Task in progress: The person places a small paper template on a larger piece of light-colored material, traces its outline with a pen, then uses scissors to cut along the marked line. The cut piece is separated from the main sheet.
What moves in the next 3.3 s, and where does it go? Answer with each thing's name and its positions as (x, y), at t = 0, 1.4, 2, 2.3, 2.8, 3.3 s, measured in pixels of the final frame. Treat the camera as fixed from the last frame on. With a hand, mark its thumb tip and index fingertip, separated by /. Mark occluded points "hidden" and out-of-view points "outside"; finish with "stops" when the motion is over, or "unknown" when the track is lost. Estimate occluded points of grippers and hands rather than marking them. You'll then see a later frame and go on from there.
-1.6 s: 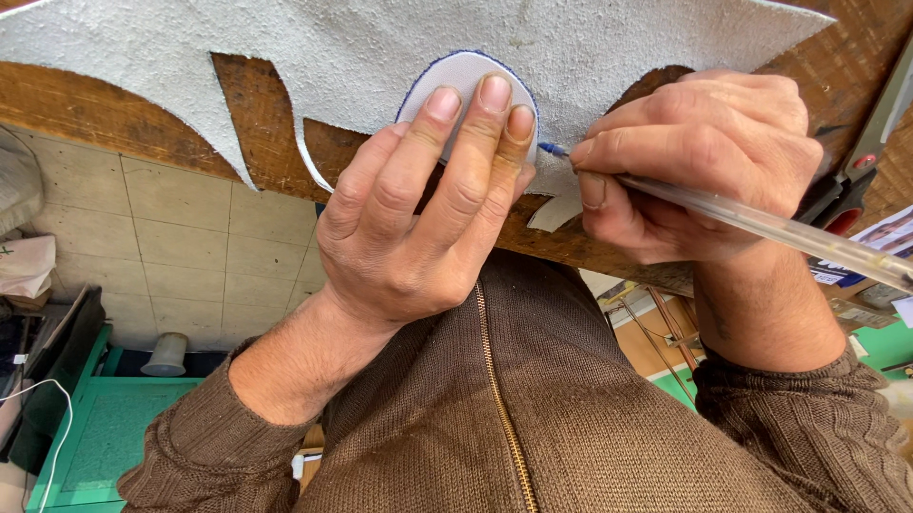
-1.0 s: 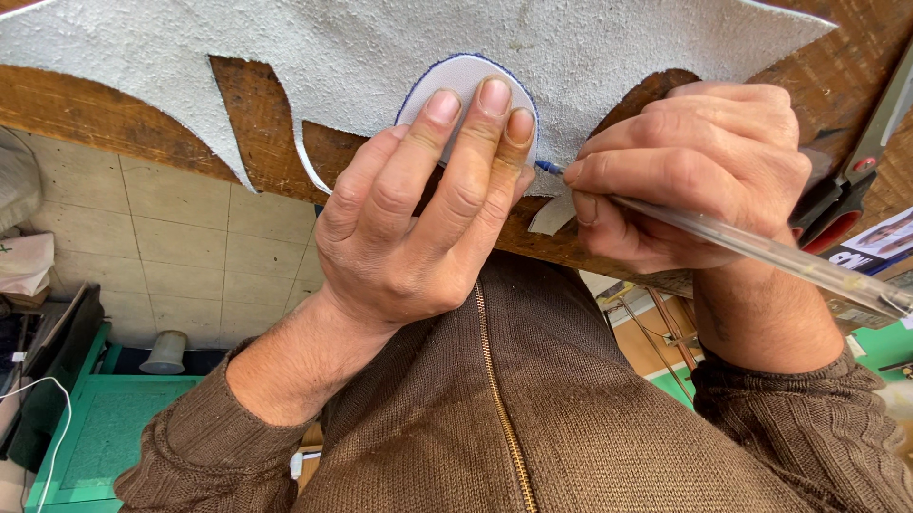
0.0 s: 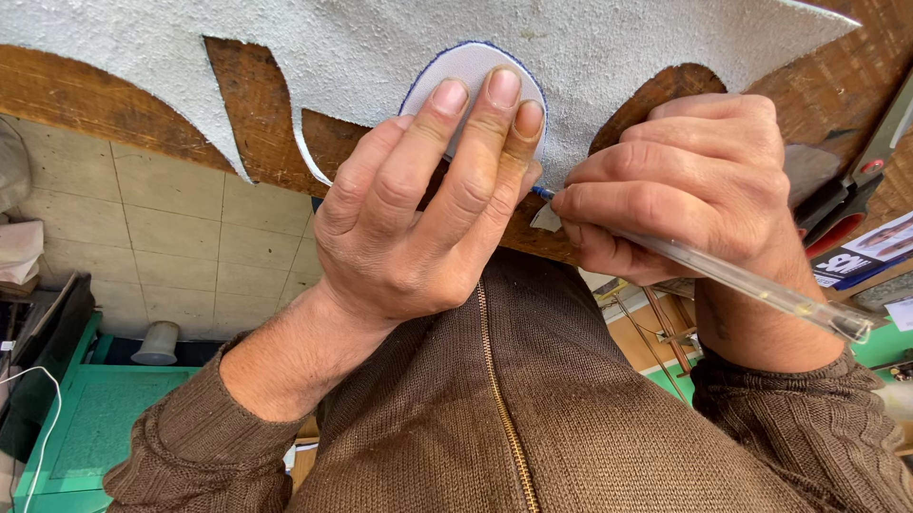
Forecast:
clear ballpoint pen with blue tip: (702, 262) (555, 293) (563, 376) (532, 397) (438, 399) (413, 337)
small white paper template: (471, 95) (538, 201) (550, 211) (556, 216) (566, 224) (562, 195)
left hand: (536, 151)/(537, 106) (534, 164)/(560, 149) (519, 233)/(520, 225) (538, 222)/(544, 246) (550, 200)/(532, 202) (555, 170)/(528, 165)
right hand: (565, 220)/(561, 205) (559, 272)/(543, 246) (551, 349)/(573, 293) (537, 361)/(517, 318) (433, 314)/(426, 294) (407, 235)/(415, 233)

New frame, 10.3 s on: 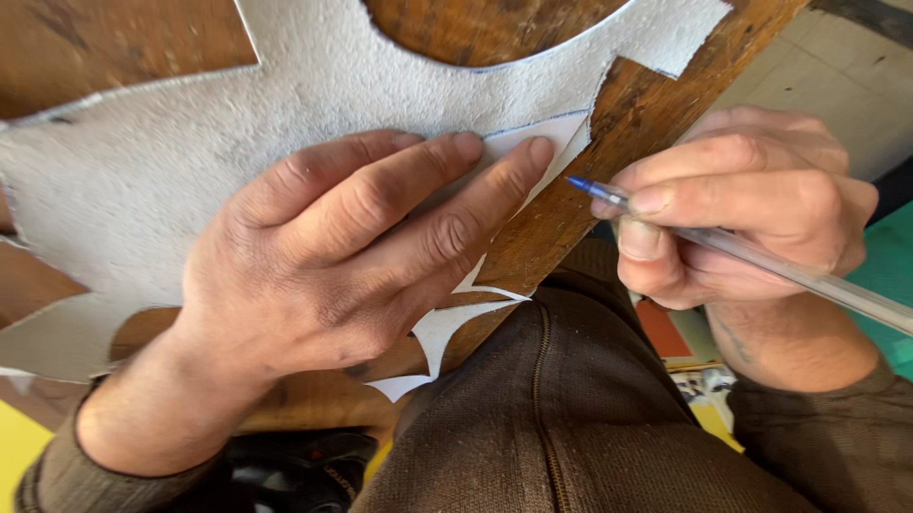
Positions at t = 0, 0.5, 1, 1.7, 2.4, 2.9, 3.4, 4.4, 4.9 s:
clear ballpoint pen with blue tip: (749, 252) (725, 271) (724, 277) (755, 287) (770, 271) (767, 262) (761, 238) hidden hidden
small white paper template: (505, 148) (491, 148) (486, 145) (492, 153) (492, 149) (491, 149) (491, 152) (444, 307) (477, 194)
left hand: (471, 212)/(533, 155) (481, 218)/(519, 159) (475, 226)/(513, 158) (469, 233)/(513, 179) (460, 233)/(514, 183) (463, 231)/(511, 181) (464, 234)/(511, 184) (362, 298)/(326, 208) (501, 231)/(409, 209)
right hand: (619, 184)/(654, 194) (594, 219)/(583, 205) (585, 227)/(578, 202) (596, 217)/(593, 191) (607, 183)/(614, 168) (612, 172)/(606, 165) (608, 162)/(612, 150) outside unknown

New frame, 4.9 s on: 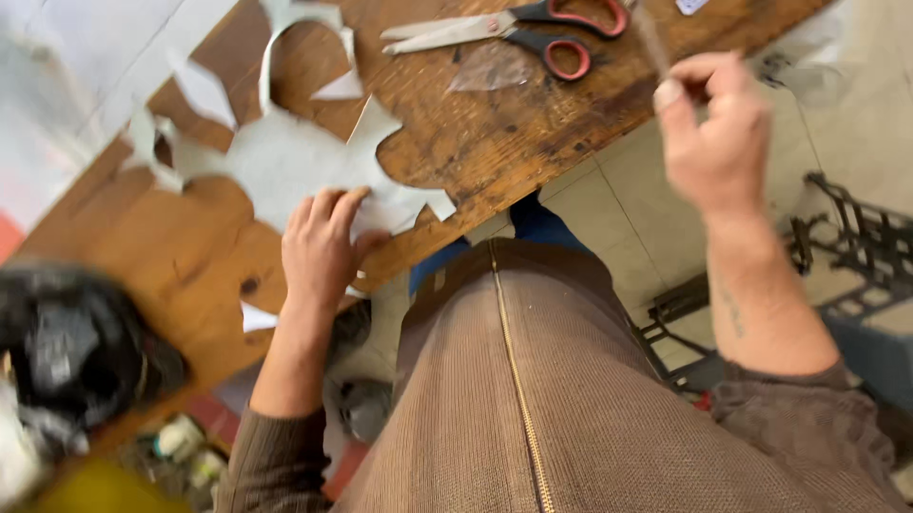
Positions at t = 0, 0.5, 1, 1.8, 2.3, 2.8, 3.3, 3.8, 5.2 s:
clear ballpoint pen with blue tip: (656, 50) outside outside outside hidden hidden hidden hidden hidden
small white paper template: (382, 214) (479, 282) (527, 119) (527, 119) (527, 119) (527, 119) hidden hidden hidden
large pale leather sheet: (307, 168) (307, 168) (307, 168) (314, 185) (316, 251) (325, 260) (327, 274) (329, 287) (334, 293)
scissors with black and red handles: (511, 26) (511, 26) (508, 20) (570, 125) (500, 311) (492, 334) (463, 308) (454, 302) (456, 298)
left hand: (382, 233)/(363, 194) (470, 294)/(473, 283) (508, 127)/(507, 69) (392, 276)/(339, 246) (392, 344)/(395, 337) (388, 287)/(403, 281) (395, 283)/(407, 287) (399, 284)/(410, 286) (404, 286)/(411, 285)
right hand: (667, 84)/(671, 76) outside (571, 59)/(587, 3) (581, 194)/(590, 173) (510, 353)/(518, 335) (511, 376)/(523, 358) (481, 352)/(492, 335) (477, 345)/(484, 331) (481, 340)/(488, 334)

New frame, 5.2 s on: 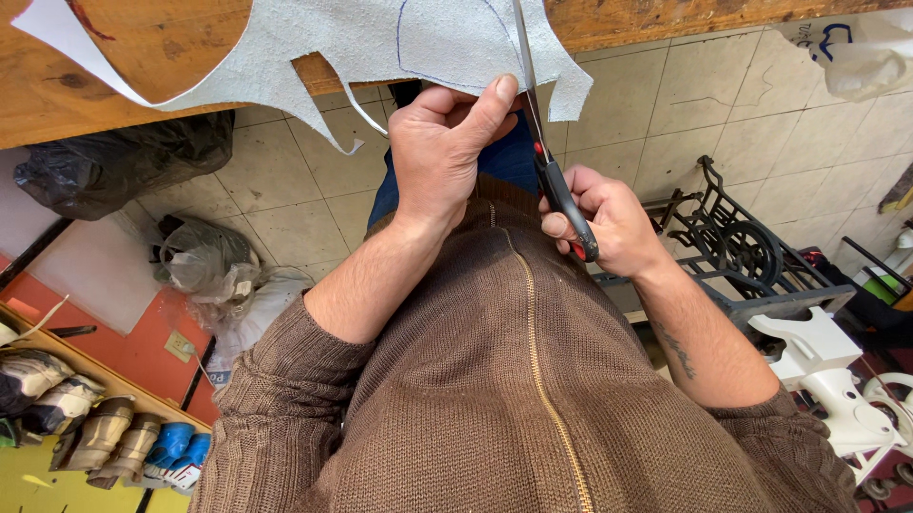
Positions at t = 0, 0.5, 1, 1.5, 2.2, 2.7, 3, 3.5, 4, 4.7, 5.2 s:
large pale leather sheet: (385, 29) (387, 23) (387, 29) (382, 38) (372, 42) (369, 46) (369, 45) (362, 49) (363, 56) (356, 56) (357, 62)
scissors with black and red handles: (542, 147) (541, 150) (543, 145) (540, 143) (536, 149) (528, 148) (530, 149) (525, 151) (521, 148) (518, 151) (512, 146)
left hand: (505, 87)/(503, 93) (506, 88)/(502, 90) (509, 88)/(506, 99) (504, 92)/(500, 105) (485, 86)/(482, 92) (487, 94)/(483, 107) (490, 92)/(482, 113) (479, 91)/(477, 101) (479, 93)/(478, 109) (466, 90)/(463, 106) (467, 93)/(464, 104)
right hand: (541, 222)/(549, 215) (543, 223)/(549, 214) (546, 218)/(555, 207) (545, 216)/(552, 205) (544, 223)/(554, 209) (532, 221)/(540, 203) (532, 221)/(541, 206) (531, 224)/(542, 208) (526, 220)/(538, 204) (526, 222)/(537, 208) (521, 217)/(529, 205)

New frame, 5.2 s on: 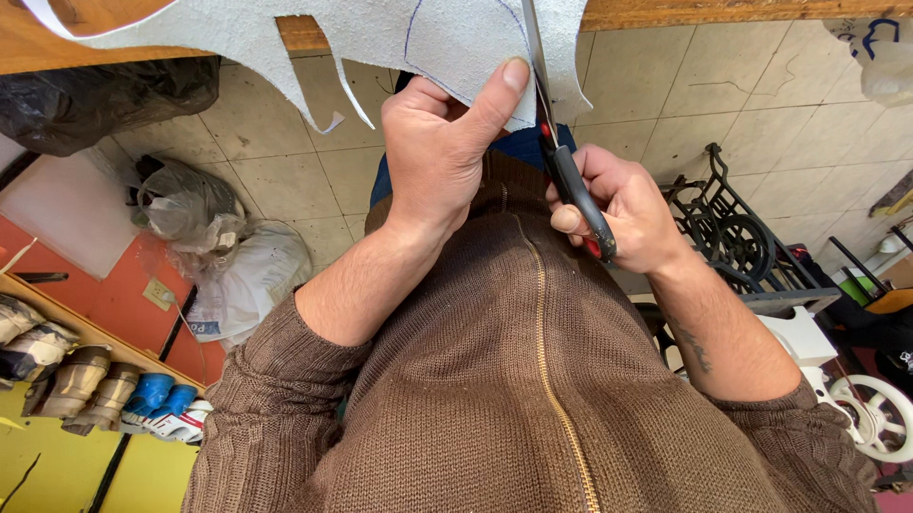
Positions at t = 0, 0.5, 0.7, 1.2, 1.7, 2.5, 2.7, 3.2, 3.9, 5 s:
large pale leather sheet: (399, 23) (390, 23) (388, 24) (387, 28) (379, 29) (387, 7) (390, 8) outside outside outside
scissors with black and red handles: (549, 131) (541, 136) (536, 136) (534, 132) (526, 136) (512, 128) (509, 130) (484, 125) (488, 125) (466, 117)
left hand: (518, 70)/(510, 82) (497, 64)/(493, 75) (491, 66)/(491, 71) (489, 70)/(486, 72) (469, 66)/(465, 89) (447, 72)/(449, 81) (437, 77)/(436, 78) (415, 76)/(420, 87) (400, 78)/(408, 80) (368, 69)/(379, 80)
right hand: (551, 213)/(559, 199) (546, 219)/(556, 202) (542, 221)/(547, 202) (538, 214)/(544, 202) (533, 220)/(541, 204) (525, 216)/(527, 198) (522, 217)/(529, 198) (508, 219)/(508, 197) (514, 216)/(521, 197) (498, 207)/(504, 188)

